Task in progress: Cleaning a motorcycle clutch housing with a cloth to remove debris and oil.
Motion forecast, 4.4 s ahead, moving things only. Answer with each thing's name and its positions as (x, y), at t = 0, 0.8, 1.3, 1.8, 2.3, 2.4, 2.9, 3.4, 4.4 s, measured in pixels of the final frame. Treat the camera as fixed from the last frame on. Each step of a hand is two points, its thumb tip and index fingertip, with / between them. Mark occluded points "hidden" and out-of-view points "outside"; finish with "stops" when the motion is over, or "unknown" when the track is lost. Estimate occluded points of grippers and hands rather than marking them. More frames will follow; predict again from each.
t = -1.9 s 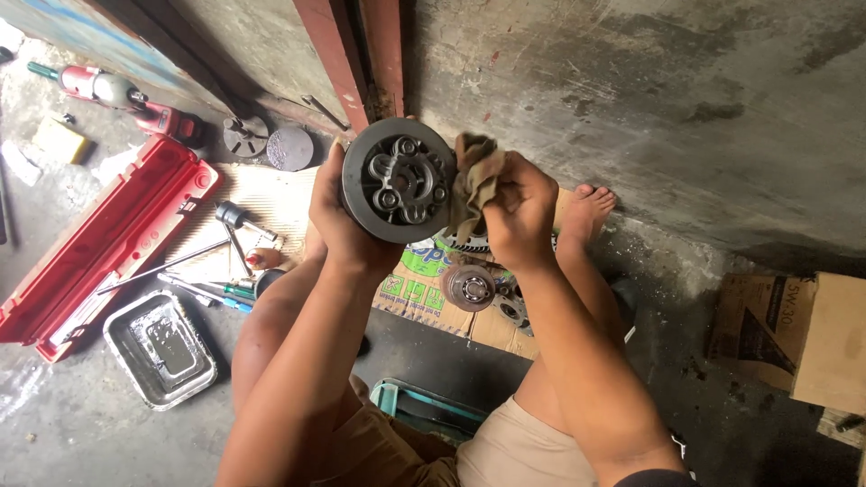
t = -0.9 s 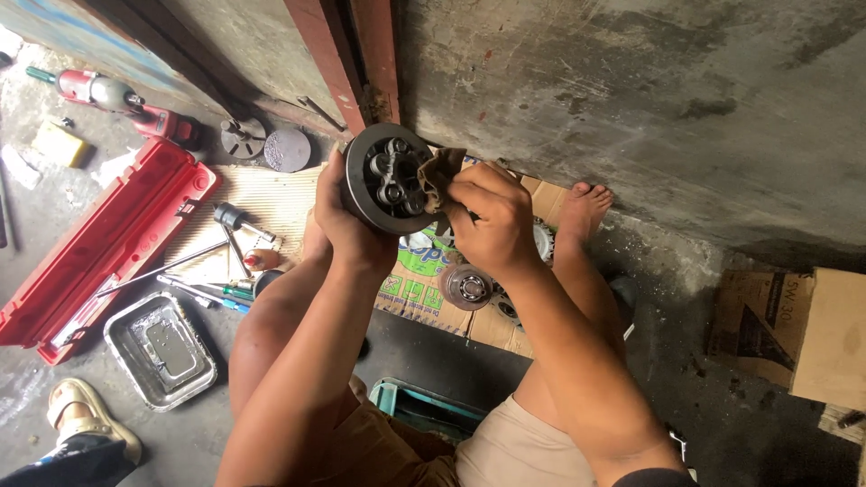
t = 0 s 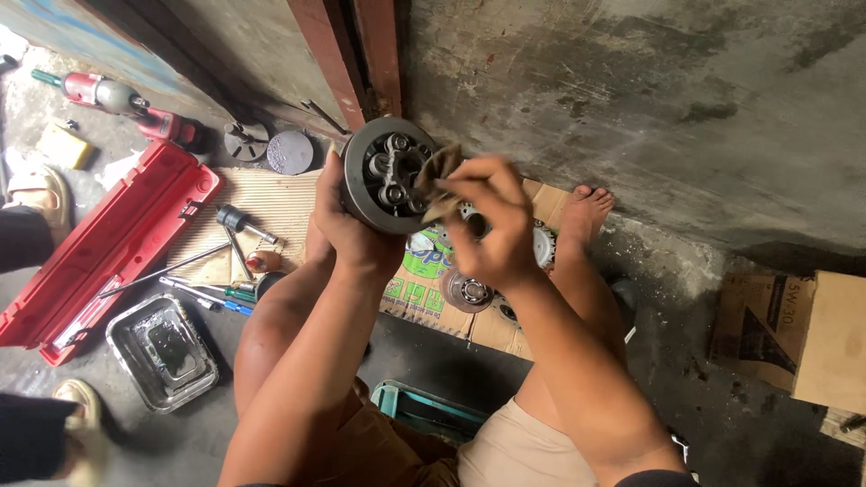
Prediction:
round metal clutch housing: (390, 176) (390, 171) (414, 188) (409, 186) (377, 180) (371, 174) (405, 189) (371, 175) (424, 195)
dirty olive-brown cloth: (438, 183) (400, 198) (436, 178) (476, 151) (389, 187) (386, 184) (422, 186) (392, 191) (482, 164)
left hand: (325, 160)/(369, 140) (357, 163)/(381, 131) (390, 169)/(402, 130) (355, 159)/(384, 138) (340, 169)/(366, 160) (333, 167)/(363, 156) (388, 161)/(399, 137) (333, 170)/(365, 159) (398, 168)/(417, 154)
right hand: (437, 199)/(435, 190) (412, 215)/(401, 158) (438, 182)/(444, 122) (495, 160)/(469, 119) (416, 213)/(391, 176) (404, 220)/(383, 186) (423, 199)/(416, 148) (392, 221)/(393, 160) (494, 155)/(466, 115)

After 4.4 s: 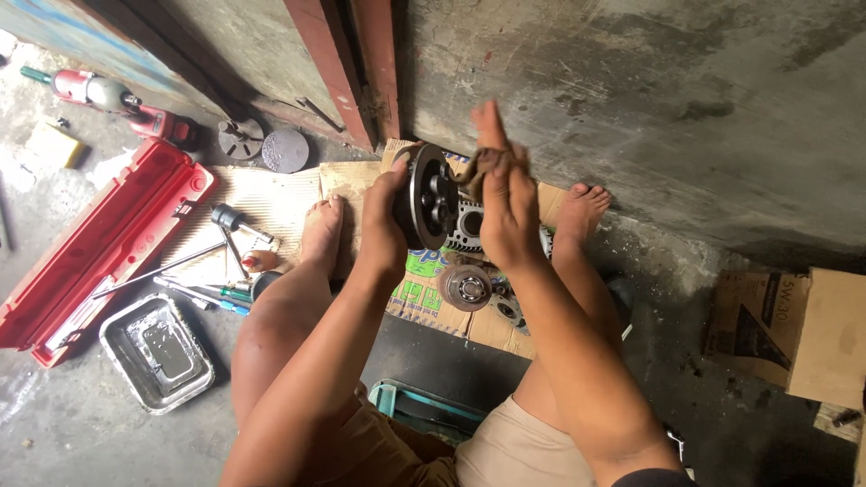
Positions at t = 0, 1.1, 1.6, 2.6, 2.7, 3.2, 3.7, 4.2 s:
round metal clutch housing: (425, 195) (412, 192) (411, 190) (415, 191) (416, 191) (384, 169) (408, 187) (382, 173)
dirty olive-brown cloth: (484, 165) (475, 151) (466, 149) (446, 149) (433, 150) (398, 198) (483, 137) (391, 195)
left hand: (400, 168)/(418, 154) (374, 166)/(386, 152) (370, 160)/(382, 146) (376, 162)/(394, 151) (375, 160)/(391, 152) (339, 159)/(377, 150) (360, 161)/(383, 148) (342, 165)/(373, 153)
right hand: (497, 155)/(469, 115) (446, 169)/(469, 171) (457, 177)/(458, 157) (481, 157)/(465, 205) (464, 164)/(445, 205) (399, 226)/(416, 177) (498, 154)/(479, 173) (409, 216)/(399, 215)

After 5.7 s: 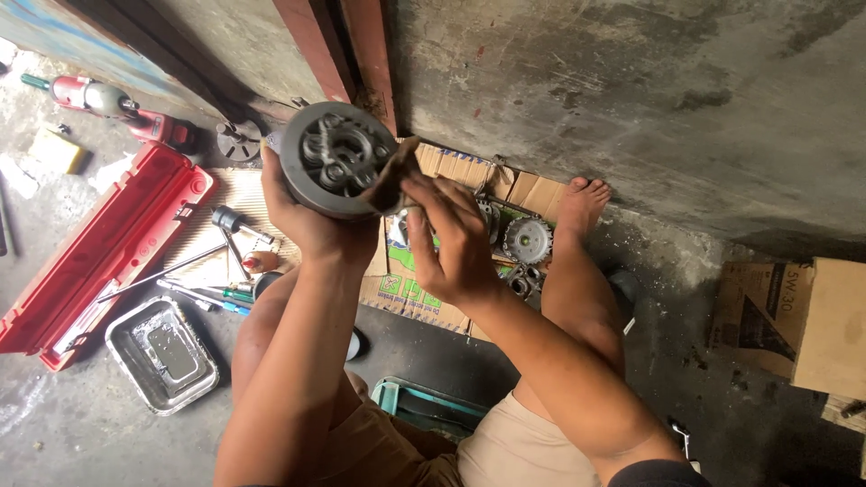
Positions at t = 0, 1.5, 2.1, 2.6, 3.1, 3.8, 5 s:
round metal clutch housing: (337, 160) (366, 165) (365, 167) (403, 186) (417, 209) (367, 166) (401, 181)
dirty olive-brown cloth: (392, 179) (393, 178) (424, 164) (451, 180) (426, 150) (398, 177) (448, 177)
left hand: (260, 153)/(308, 122) (327, 153)/(354, 135) (296, 151)/(340, 129) (346, 155)/(390, 119) (413, 166)/(435, 179) (305, 155)/(355, 133) (344, 149)/(378, 141)
right hand: (414, 210)/(394, 184) (384, 251)/(373, 229) (447, 197)/(420, 204) (453, 173)/(456, 150) (435, 204)/(415, 198) (412, 223)/(410, 227) (444, 174)/(438, 157)

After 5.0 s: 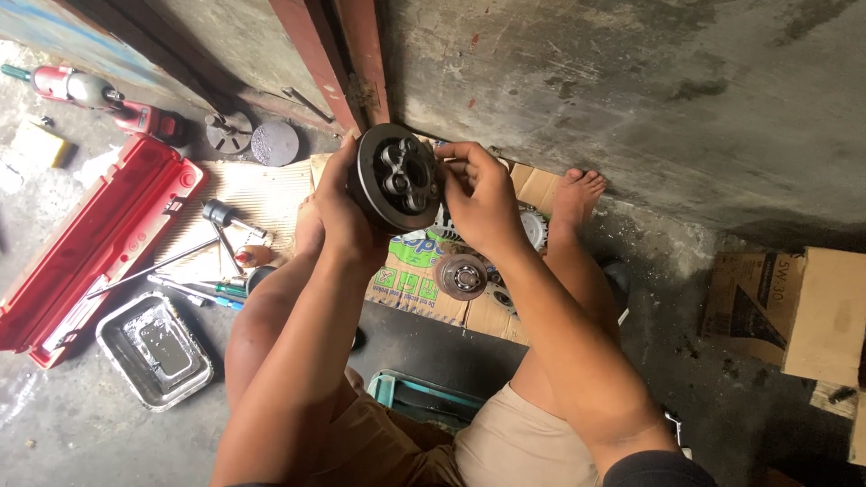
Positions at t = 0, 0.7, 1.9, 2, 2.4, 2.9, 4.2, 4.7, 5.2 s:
round metal clutch housing: (396, 177) (419, 176) (422, 184) (421, 181) (398, 186) (393, 185) (390, 185) (385, 187) (381, 189)
dirty olive-brown cloth: (444, 173) (483, 170) (469, 151) (467, 151) (428, 171) (419, 183) (407, 185) (414, 182) (416, 187)
left hand: (339, 144)/(373, 137) (349, 144)/(392, 148) (370, 123)/(407, 147) (377, 133)/(392, 159) (365, 145)/(395, 150) (332, 149)/(396, 134) (332, 161)/(400, 104) (350, 158)/(389, 105) (392, 191)/(383, 99)
right hand: (440, 171)/(434, 153) (473, 154)/(464, 141) (459, 169)/(449, 155) (454, 173)/(445, 158) (413, 200)/(409, 186) (446, 193)/(431, 179) (431, 206)/(414, 150) (414, 220)/(399, 188) (424, 214)/(397, 192)

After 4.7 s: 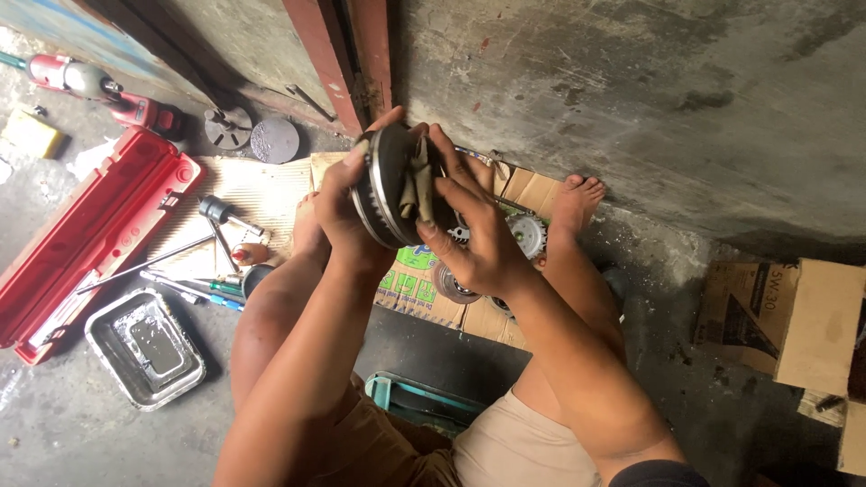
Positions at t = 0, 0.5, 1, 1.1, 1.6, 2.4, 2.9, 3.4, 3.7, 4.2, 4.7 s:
dirty olive-brown cloth: (418, 183) (419, 188) (419, 195) (417, 195) (407, 197) (418, 177) (428, 178) (447, 161) (486, 155) (438, 170) (457, 157)
left hand: (354, 157)/(393, 104) (397, 191)/(389, 98) (390, 183)/(394, 106) (386, 177)/(393, 100) (377, 177)/(380, 105) (371, 169)/(384, 108) (392, 179)/(395, 116) (344, 157)/(404, 111) (345, 155)/(409, 112) (358, 158)/(401, 108) (354, 159)/(405, 115)
right hand: (418, 221)/(402, 189) (427, 215)/(400, 192) (423, 212)/(390, 183) (424, 213)/(396, 179) (404, 228)/(385, 182) (416, 209)/(403, 201) (424, 193)/(408, 197) (455, 172)/(428, 155) (485, 173)/(463, 167) (422, 195)/(434, 169) (445, 182)/(437, 161)

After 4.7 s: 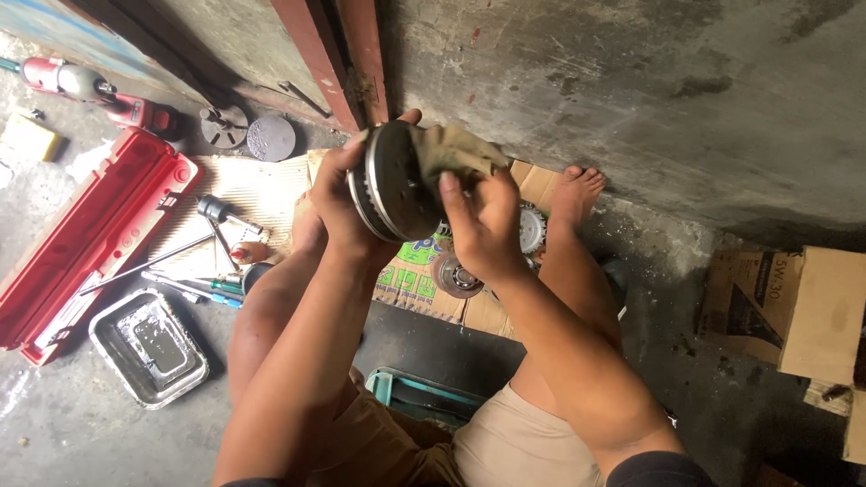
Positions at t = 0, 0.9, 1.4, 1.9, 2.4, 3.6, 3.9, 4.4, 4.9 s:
round metal clutch housing: (394, 181) (389, 181) (381, 184) (390, 181) (358, 168) (349, 166) (340, 174) (364, 177) (377, 182)
dirty olive-brown cloth: (455, 152) (420, 169) (424, 191) (429, 166) (373, 184) (391, 160) (373, 180) (392, 178) (408, 174)
left hand: (350, 154)/(403, 110) (344, 160)/(393, 112) (343, 154)/(383, 111) (353, 151)/(389, 111) (322, 147)/(363, 120) (286, 139)/(337, 99) (285, 145)/(328, 120) (339, 141)/(360, 124) (350, 148)/(377, 109)
right hand: (443, 177)/(435, 156) (420, 194)/(405, 164) (412, 194)/(399, 192) (426, 185)/(411, 170) (392, 229)/(377, 193) (396, 219)/(375, 146) (385, 265)/(357, 175) (379, 261)/(366, 176) (390, 262)/(379, 175)

